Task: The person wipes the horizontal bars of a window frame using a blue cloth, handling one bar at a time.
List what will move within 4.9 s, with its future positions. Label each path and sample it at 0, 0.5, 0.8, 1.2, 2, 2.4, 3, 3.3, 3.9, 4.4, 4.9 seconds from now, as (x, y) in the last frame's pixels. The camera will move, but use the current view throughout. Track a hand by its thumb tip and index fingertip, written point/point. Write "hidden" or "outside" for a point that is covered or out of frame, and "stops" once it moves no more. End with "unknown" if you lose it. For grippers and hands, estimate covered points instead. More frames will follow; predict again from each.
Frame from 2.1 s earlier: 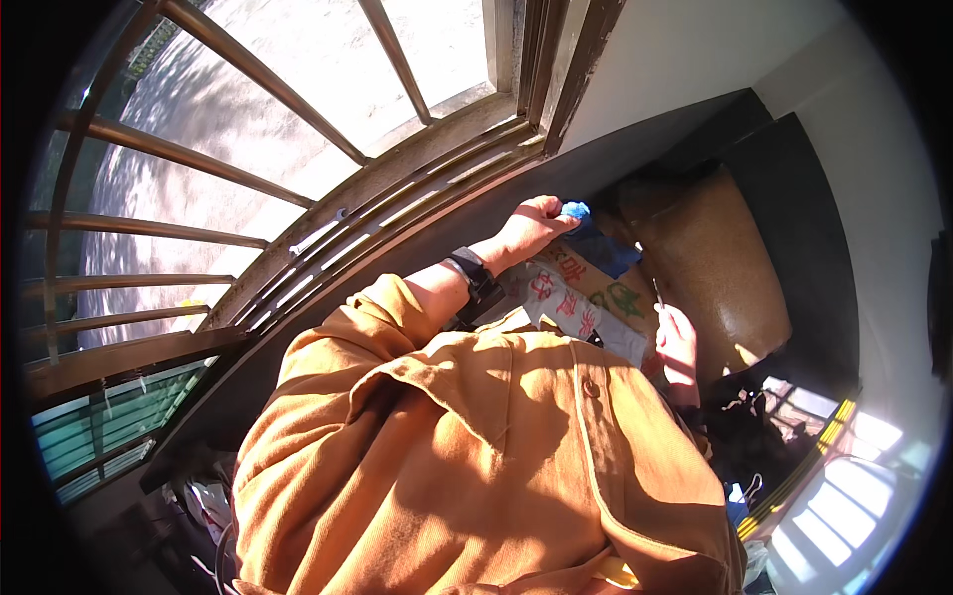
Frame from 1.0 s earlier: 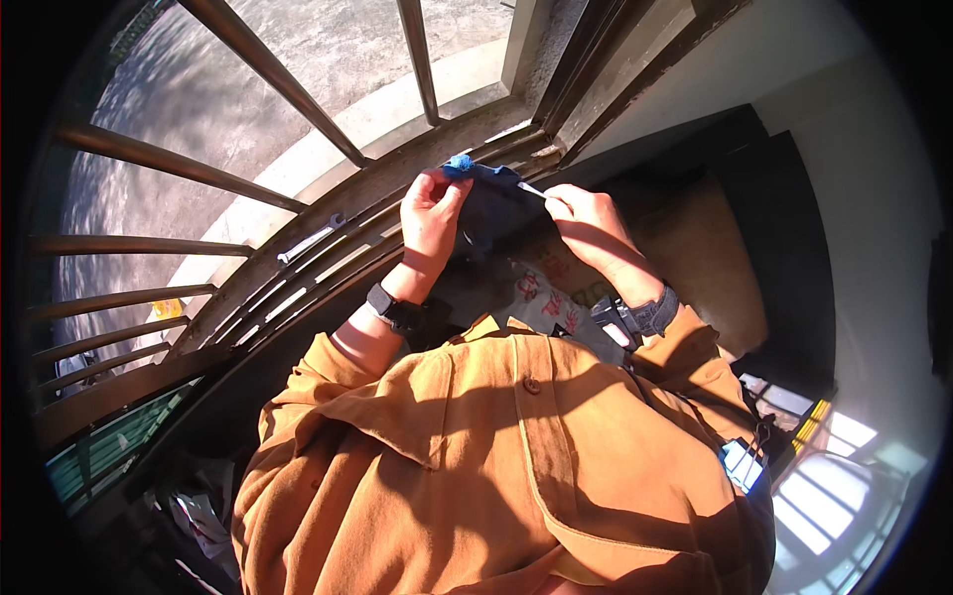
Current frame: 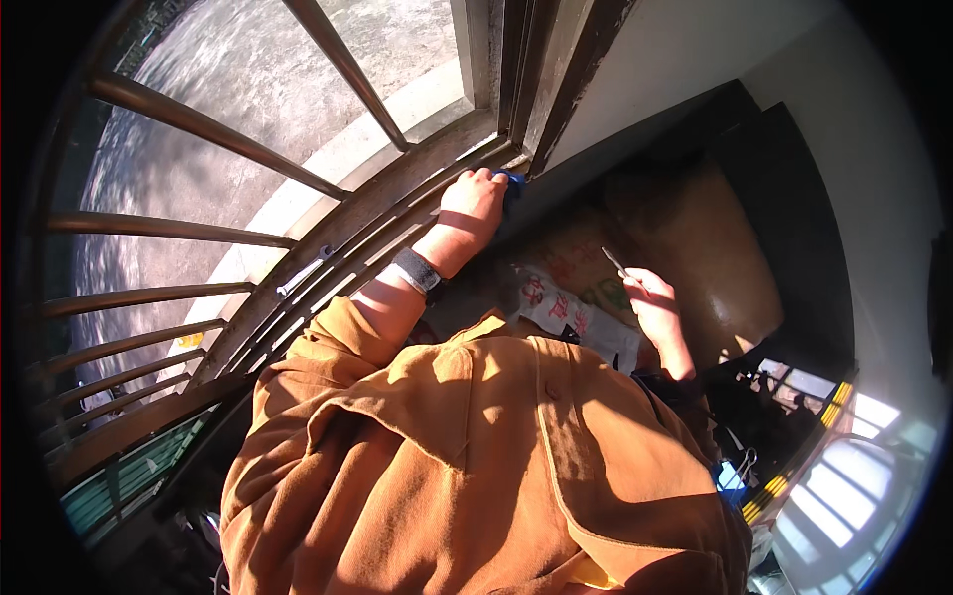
blue cloth: (511, 186) (568, 224) (525, 304) (462, 243) (520, 263) (337, 288) (487, 169) (583, 204) (405, 217) (553, 208) (463, 189)
thin metal tool: (616, 265) (634, 241) (510, 227) (438, 277) (388, 323) (257, 360) (249, 333) (248, 334) (249, 330) (248, 329) (248, 320)
left hand: (498, 190)/(497, 188) (550, 218)/(548, 224) (524, 229)/(538, 255) (423, 253)/(449, 259) (401, 315)/(402, 321) (262, 354)/(278, 358) (253, 328)/(267, 327) (252, 328)/(264, 327) (252, 325)/(262, 323) (249, 323)/(263, 327) (250, 318)/(264, 324)
right hand: (626, 283)/(624, 275) (639, 262)/(634, 255) (536, 250)/(534, 242) (488, 280)/(475, 250) (516, 231)/(515, 238) (342, 327)/(328, 319) (499, 201)/(483, 189) (635, 189)/(629, 180) (417, 244)/(408, 227) (577, 226)/(585, 225) (460, 211)/(464, 191)

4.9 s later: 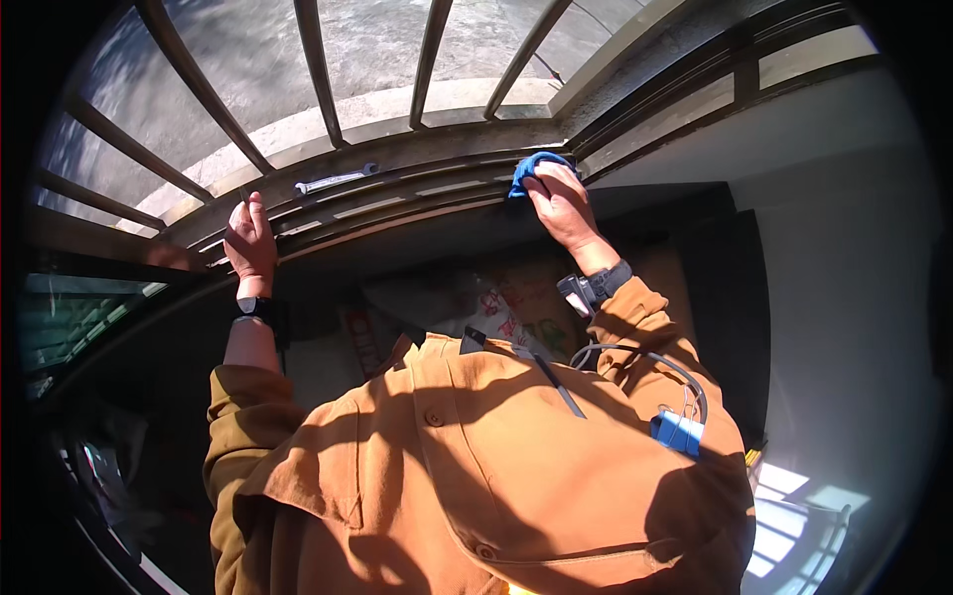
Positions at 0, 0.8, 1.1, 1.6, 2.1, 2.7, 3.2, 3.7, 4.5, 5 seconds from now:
blue cloth: (536, 168) (574, 233) (496, 193) (604, 268) (546, 157) (543, 169) (544, 194) (539, 174) (540, 170) (553, 174)
right hand: (526, 184)/(535, 170) (577, 198)/(574, 193) (502, 191)/(508, 192) (619, 251)/(611, 253) (546, 171)/(558, 166) (559, 172)/(563, 170) (576, 223)/(576, 217) (563, 190)/(560, 168) (557, 170)/(560, 170) (565, 162)/(568, 159)

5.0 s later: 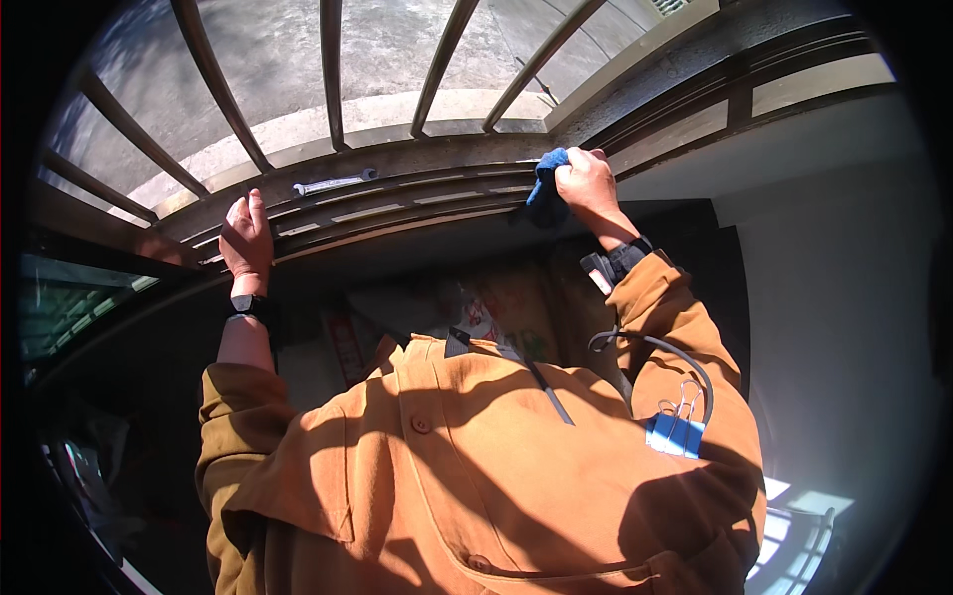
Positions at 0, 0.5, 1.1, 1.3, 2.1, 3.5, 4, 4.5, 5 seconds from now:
blue cloth: (546, 186) (547, 301) (550, 194) (596, 300) (507, 262) (524, 213) (563, 234) (543, 226) (568, 219)
thin metal tool: (246, 199) (241, 202) (240, 198) (240, 195) (471, 228) (507, 208) (579, 249) (532, 247) hidden
left hand: (252, 192)/(252, 213) (248, 195)/(248, 218) (250, 192)/(250, 212) (253, 188)/(252, 211) (489, 257)/(477, 240) (532, 170)/(522, 189) (559, 175)/(550, 180) (557, 197)/(548, 196) (538, 244)/(526, 251)
right hand: (559, 175)/(562, 172) (567, 238)/(568, 236) (569, 214)/(573, 216) (603, 292)/(607, 292) (531, 235)/(502, 232) (515, 278)/(506, 264) (594, 285)/(570, 293) (541, 275)/(533, 277) (581, 237)/(580, 233)

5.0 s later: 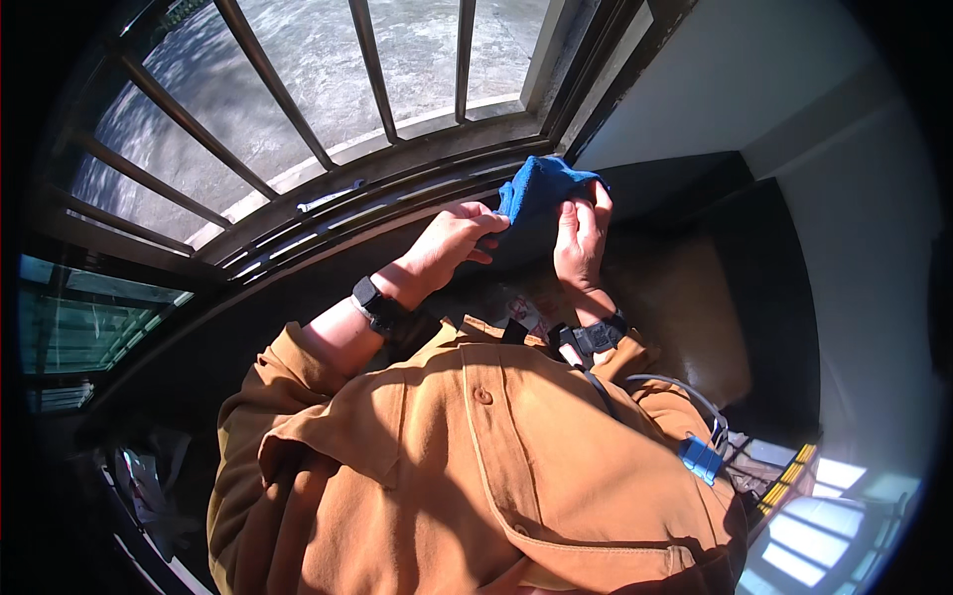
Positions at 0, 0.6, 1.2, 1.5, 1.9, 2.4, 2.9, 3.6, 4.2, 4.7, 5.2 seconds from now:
blue cloth: (542, 187) (512, 209) (509, 182) (550, 183) (556, 182) (494, 223) (493, 228) (483, 189) (526, 147) (538, 144) (550, 143)
left hand: (507, 217)/(499, 227) (509, 243)/(520, 224) (471, 194)/(477, 188) (455, 194)/(461, 190) (441, 195)/(445, 191) (502, 178)/(506, 185) (502, 183)/(502, 191) (502, 151)/(503, 155) (507, 140)/(512, 139) (522, 130)/(520, 143) (517, 141)/(524, 138)
right hand: (564, 205)/(567, 202) (529, 215)/(520, 217) (537, 178)/(531, 185) (556, 171)/(558, 171) (562, 176)/(561, 181) (516, 236)/(526, 223) (507, 226)/(524, 216) (498, 182)/(486, 193) (530, 150)/(508, 153) (532, 144)/(518, 154) (541, 150)/(524, 149)

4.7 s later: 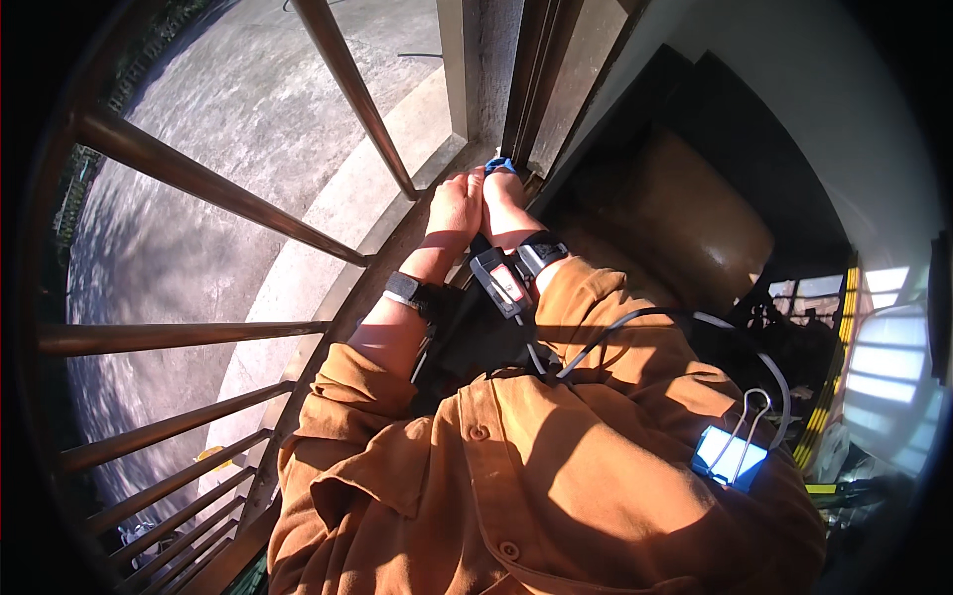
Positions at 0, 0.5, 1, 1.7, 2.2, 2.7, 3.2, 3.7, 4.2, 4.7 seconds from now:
blue cloth: (499, 165) (509, 156) (532, 283) (487, 176) (490, 166) (509, 154) (509, 229) (458, 178) (461, 177) (514, 217)
left hand: (480, 167)/(482, 176) (481, 180)/(483, 169) (540, 283)/(536, 260) (479, 196)/(468, 178) (478, 185)/(473, 172) (505, 214)/(495, 179) (498, 270)/(487, 239) (439, 322)/(419, 294) (443, 318)/(427, 287) (432, 310)/(406, 284)
right hand: (490, 166)/(480, 181) (500, 164)/(481, 171) (545, 252)/(527, 257) (495, 170)/(480, 182) (496, 163)/(480, 173) (520, 159)/(504, 164) (525, 201)/(507, 209) (480, 166)/(472, 166) (474, 169)/(480, 168) (529, 206)/(513, 212)

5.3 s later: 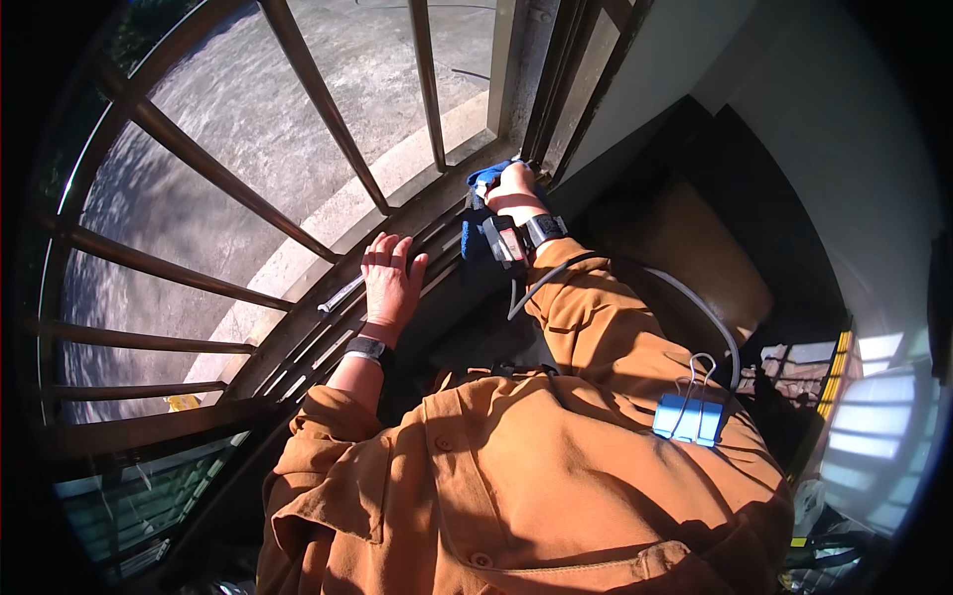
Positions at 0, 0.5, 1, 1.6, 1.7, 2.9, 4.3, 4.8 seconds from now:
blue cloth: (484, 183) (491, 195) (514, 220) (506, 189) (506, 188) (580, 182) (532, 316) (470, 268)
left hand: (422, 262)/(409, 242) (426, 261)/(412, 243) (427, 259)/(413, 243) (428, 259)/(413, 245) (428, 259)/(414, 245) (426, 255)/(414, 245) (510, 276)/(516, 267) (506, 226)/(502, 217)
right hand: (510, 165)/(498, 165) (517, 162)/(509, 163) (525, 205)/(517, 212) (524, 172)/(510, 174) (524, 172)/(511, 174) (613, 177)/(595, 172) (528, 279)/(527, 287) (534, 278)/(526, 282)

